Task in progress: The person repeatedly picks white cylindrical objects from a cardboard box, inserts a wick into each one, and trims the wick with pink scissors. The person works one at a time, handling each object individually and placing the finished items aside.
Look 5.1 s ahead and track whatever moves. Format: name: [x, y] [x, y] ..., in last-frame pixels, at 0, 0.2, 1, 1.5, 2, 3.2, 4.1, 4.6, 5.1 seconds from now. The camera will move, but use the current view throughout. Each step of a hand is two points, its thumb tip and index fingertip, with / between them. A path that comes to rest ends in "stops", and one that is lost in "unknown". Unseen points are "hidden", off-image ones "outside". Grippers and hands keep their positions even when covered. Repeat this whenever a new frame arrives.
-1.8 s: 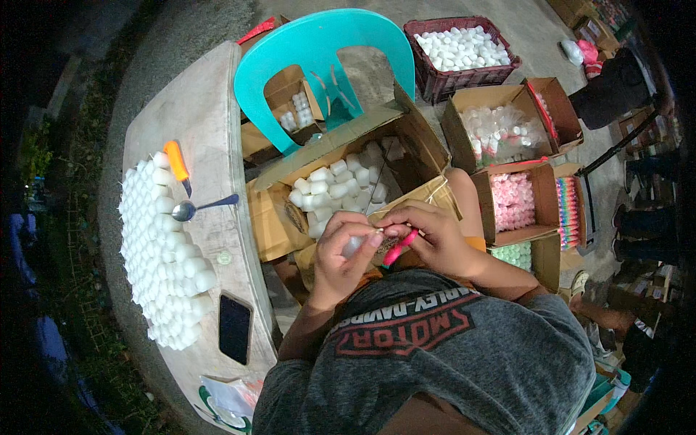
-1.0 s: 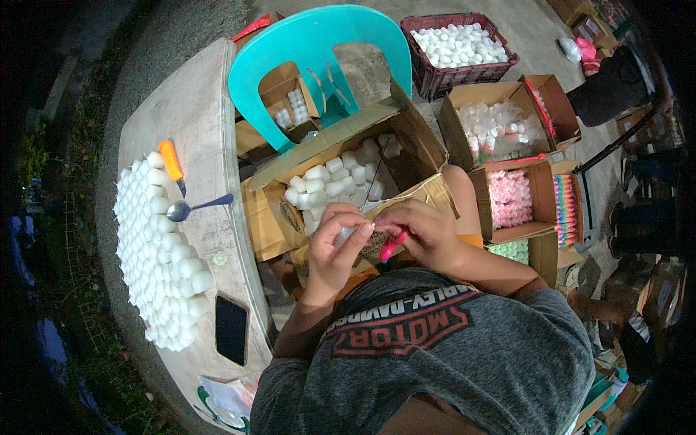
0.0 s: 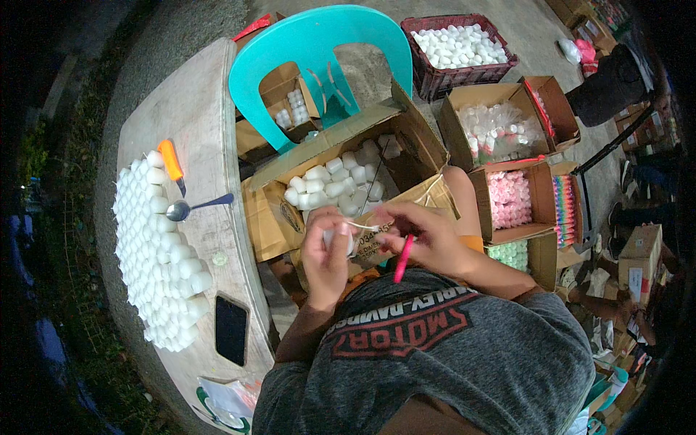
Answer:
pink scissors: [405, 254] [396, 294] [439, 256] [386, 266] [408, 246] [439, 215] [426, 226] [409, 267] [419, 275]
white cylindrical candle: [338, 240] [317, 205] [318, 233] [341, 250] [317, 225] hidden hidden hidden hidden
white cylindrical candle: hidden hidden hidden hidden hidden hidden [361, 190] [357, 234] [358, 242]
long white wick string: [426, 194] [409, 224] [378, 193] [402, 181] [444, 178] stops
thin metal needle: [376, 228] [365, 277] hidden hidden hidden [417, 201] [412, 202] [397, 239] [408, 243]
left hand: [350, 229]/[342, 218] [335, 206]/[311, 178] [310, 212]/[321, 210] [345, 245]/[360, 221] [329, 219]/[327, 213] [353, 171]/[349, 145] [352, 201]/[355, 179] [344, 255]/[345, 212] [354, 263]/[346, 227]
right hand: [382, 243]/[380, 228] [386, 292]/[368, 292] [452, 288]/[401, 232] [385, 290]/[364, 268] [401, 266]/[397, 227] [427, 203]/[423, 191] [414, 210]/[418, 199] [388, 247]/[396, 234] [397, 251]/[402, 244]

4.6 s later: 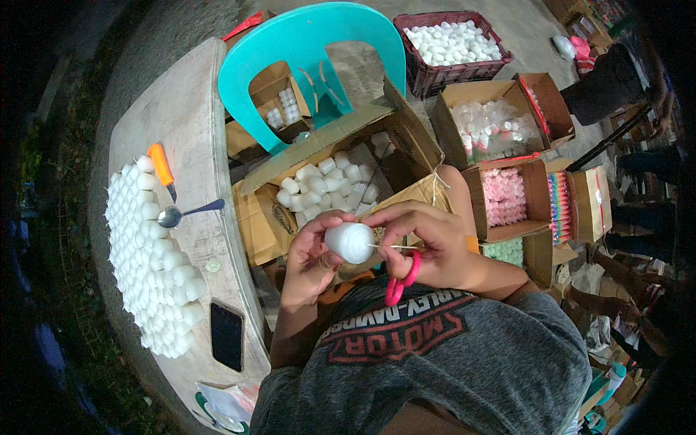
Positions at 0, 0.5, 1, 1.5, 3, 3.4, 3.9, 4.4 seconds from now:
thin metal needle: [391, 247] [402, 251] [398, 248] [377, 241] [378, 242] [379, 243] [381, 236] [390, 239]
left hand: [337, 263]/[338, 218] [348, 271]/[338, 234] [349, 271]/[334, 237] [341, 269]/[324, 229] [344, 267]/[329, 228] [347, 267]/[331, 232] [344, 264]/[330, 229] [352, 265]/[339, 229]
right hand: [382, 255]/[390, 242] [392, 258]/[396, 251] [390, 258]/[393, 250] [392, 257]/[391, 241] [389, 247]/[378, 222] [394, 250]/[382, 226] [387, 251]/[380, 214] [393, 246]/[390, 234]

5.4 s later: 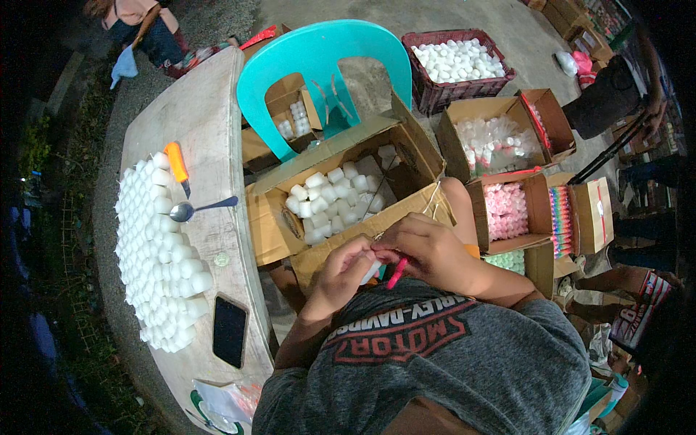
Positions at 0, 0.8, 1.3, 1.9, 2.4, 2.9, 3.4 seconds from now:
pink scissors: [396, 271] [397, 258] [398, 274] [391, 272] [403, 269] [384, 270] [398, 223]
white cylindrical candle: [370, 271] [342, 248] [345, 254] [357, 259] [344, 257] [333, 229] [351, 261]
long white wick string: [431, 198] [426, 198] [421, 198] [406, 221] [380, 235] [314, 199] [375, 214]
left hand: [372, 253]/[382, 258] [367, 241]/[365, 239] [376, 251]/[370, 245] [369, 244]/[371, 243] [365, 246]/[364, 241] [347, 239]/[314, 197] [367, 259]/[367, 246]
right hand: [391, 261]/[381, 246] [387, 247]/[382, 234] [386, 254]/[389, 240] [392, 252]/[389, 237] [386, 247]/[392, 235] [358, 251]/[353, 218] [397, 209]/[382, 181]

